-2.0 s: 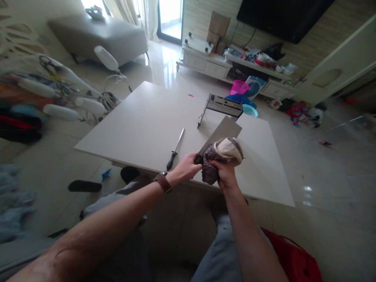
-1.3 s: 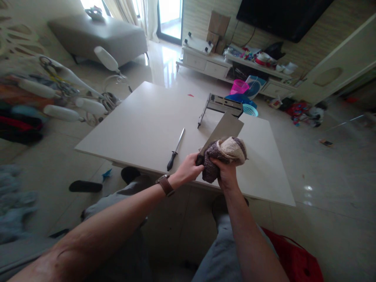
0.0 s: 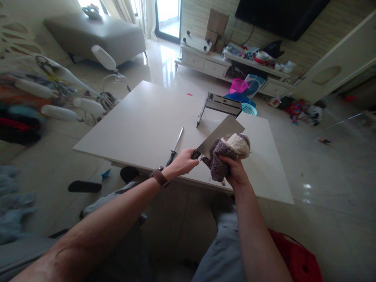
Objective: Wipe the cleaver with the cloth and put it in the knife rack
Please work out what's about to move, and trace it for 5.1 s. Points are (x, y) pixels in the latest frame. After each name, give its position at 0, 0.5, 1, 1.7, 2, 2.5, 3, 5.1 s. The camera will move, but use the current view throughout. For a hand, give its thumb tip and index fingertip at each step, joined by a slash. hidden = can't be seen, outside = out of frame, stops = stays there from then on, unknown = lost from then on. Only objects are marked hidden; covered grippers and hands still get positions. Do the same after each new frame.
steel cleaver with black handle: (217, 137) (218, 139) (212, 152) (209, 155) (211, 154) (211, 148) (215, 148) (218, 140)
purple-brown and cream cloth: (228, 154) (228, 154) (245, 153) (245, 151) (254, 153) (235, 151) (233, 154) (224, 155)
left hand: (196, 163)/(199, 160) (197, 167)/(202, 163) (186, 167)/(189, 164) (182, 167)/(187, 164) (185, 166)/(190, 162) (191, 168)/(193, 163) (198, 168)/(198, 167) (200, 167)/(204, 165)
right hand: (219, 155)/(223, 147) (216, 155)/(223, 147) (234, 151)/(237, 147) (233, 151)/(237, 146) (244, 148)/(247, 144) (225, 149)/(229, 145) (224, 151)/(227, 146) (216, 151)/(218, 148)

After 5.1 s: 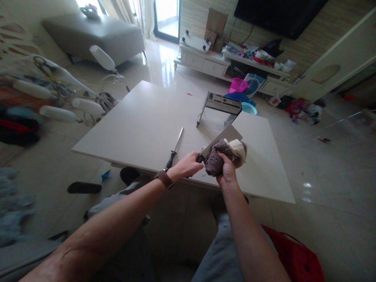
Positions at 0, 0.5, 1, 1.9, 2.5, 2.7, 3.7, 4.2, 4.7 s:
steel cleaver with black handle: (219, 139) (219, 139) (219, 139) (219, 139) (219, 139) (218, 139) (214, 128) (223, 132) (213, 120)
purple-brown and cream cloth: (224, 155) (224, 155) (224, 155) (224, 155) (223, 156) (223, 156) (244, 149) (235, 148) (237, 147)
left hand: (200, 167)/(204, 165) (200, 167)/(203, 165) (201, 167)/(204, 165) (202, 167)/(204, 166) (202, 167)/(204, 166) (202, 167)/(204, 165) (193, 156)/(192, 152) (200, 163)/(199, 157) (198, 142)/(196, 149)
right hand: (216, 151)/(218, 148) (216, 151)/(217, 149) (216, 152)/(217, 149) (216, 152)/(217, 149) (215, 152)/(216, 150) (215, 152)/(216, 150) (230, 151)/(239, 143) (228, 150)/(230, 143) (235, 149)/(235, 142)

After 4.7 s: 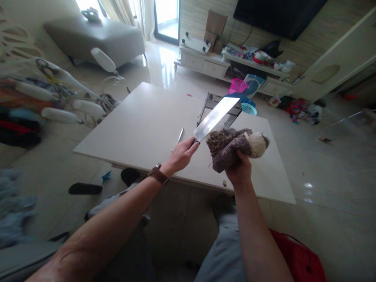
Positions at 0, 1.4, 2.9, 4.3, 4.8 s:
steel cleaver with black handle: (213, 121) (225, 135) (225, 133) (222, 146) (218, 146)
purple-brown and cream cloth: (237, 147) (231, 151) (231, 151) (258, 152) (256, 150)
left hand: (199, 143)/(196, 150) (209, 170)/(208, 171) (205, 165)/(204, 166) (194, 163)/(193, 165) (189, 160)/(188, 163)
right hand: (235, 150)/(235, 143) (220, 150)/(226, 145) (215, 154)/(224, 145) (248, 149)/(252, 145) (244, 148)/(248, 144)

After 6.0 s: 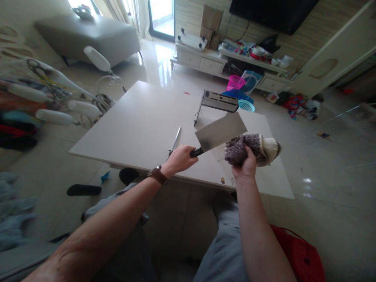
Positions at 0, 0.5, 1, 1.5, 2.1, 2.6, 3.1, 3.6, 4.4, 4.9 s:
purple-brown and cream cloth: (251, 149) (243, 146) (235, 148) (232, 149) (228, 149) (227, 148) (224, 149) (225, 148) (227, 146) (232, 148)
left hand: (194, 158)/(193, 160) (195, 158)/(194, 160) (199, 164)/(199, 166) (200, 165)/(199, 167) (202, 166)/(202, 166) (204, 166)/(203, 166) (204, 167)/(203, 166) (198, 162)/(199, 161) (201, 162)/(201, 161) (199, 165)/(198, 165)
right hand: (243, 144)/(243, 141) (232, 143)/(235, 140) (225, 146)/(228, 142) (221, 147)/(225, 143) (217, 148)/(221, 144) (216, 148)/(221, 144) (211, 150)/(219, 143) (210, 151)/(218, 143) (211, 152)/(222, 142) (218, 148)/(226, 143)

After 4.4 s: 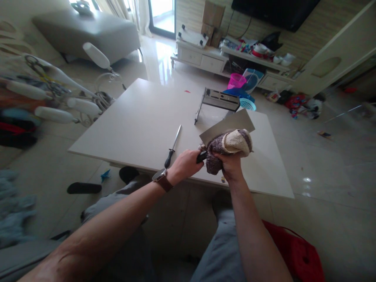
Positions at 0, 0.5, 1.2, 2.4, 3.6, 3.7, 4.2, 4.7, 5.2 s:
steel cleaver with black handle: (222, 127) (220, 135) (220, 143) (219, 139) (223, 131) (223, 131) (223, 131) (224, 131) (221, 127)
purple-brown and cream cloth: (228, 146) (232, 148) (259, 150) (243, 147) (231, 148) (230, 148) (229, 148) (233, 149) (265, 153)
left hand: (201, 161)/(201, 161) (199, 165)/(198, 164) (190, 160)/(190, 161) (197, 161)/(197, 161) (200, 162)/(199, 161) (200, 162)/(199, 161) (203, 163)/(201, 162) (201, 162)/(199, 163) (200, 157)/(193, 159)
right hand: (211, 152)/(222, 141) (218, 147)/(226, 142) (248, 144)/(252, 141) (231, 143)/(234, 140) (219, 147)/(223, 142) (219, 147)/(223, 143) (217, 147)/(221, 143) (221, 146)/(225, 142) (257, 144)/(258, 141)

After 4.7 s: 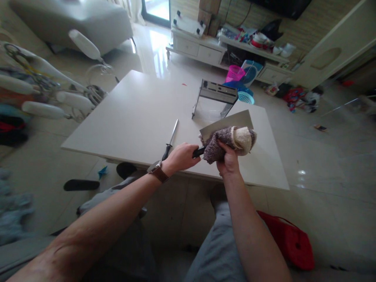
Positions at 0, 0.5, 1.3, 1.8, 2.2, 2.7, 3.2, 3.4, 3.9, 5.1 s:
steel cleaver with black handle: (221, 125) (218, 120) (171, 84) (146, 75) (152, 81) (173, 91) (208, 120) (212, 121) (210, 121) (225, 119)
purple-brown and cream cloth: (230, 142) (262, 145) (206, 141) (173, 144) (191, 152) (201, 148) stops
left hand: (198, 156)/(196, 157) (197, 151)/(190, 153) (180, 129)/(173, 135) (165, 124)/(158, 131) (167, 126)/(161, 132) (179, 131)/(173, 137) (200, 151)/(200, 154) (203, 153)/(203, 155) (208, 161)/(206, 154) (196, 156)/(199, 155)
right hand: (218, 141)/(222, 136) (254, 137)/(256, 135) (239, 143)/(234, 128) (220, 137)/(209, 130) (219, 146)/(214, 150) (223, 148)/(231, 147) (197, 145)/(194, 145) (199, 147)/(198, 145) (206, 143)/(204, 143) (231, 147)/(234, 142)

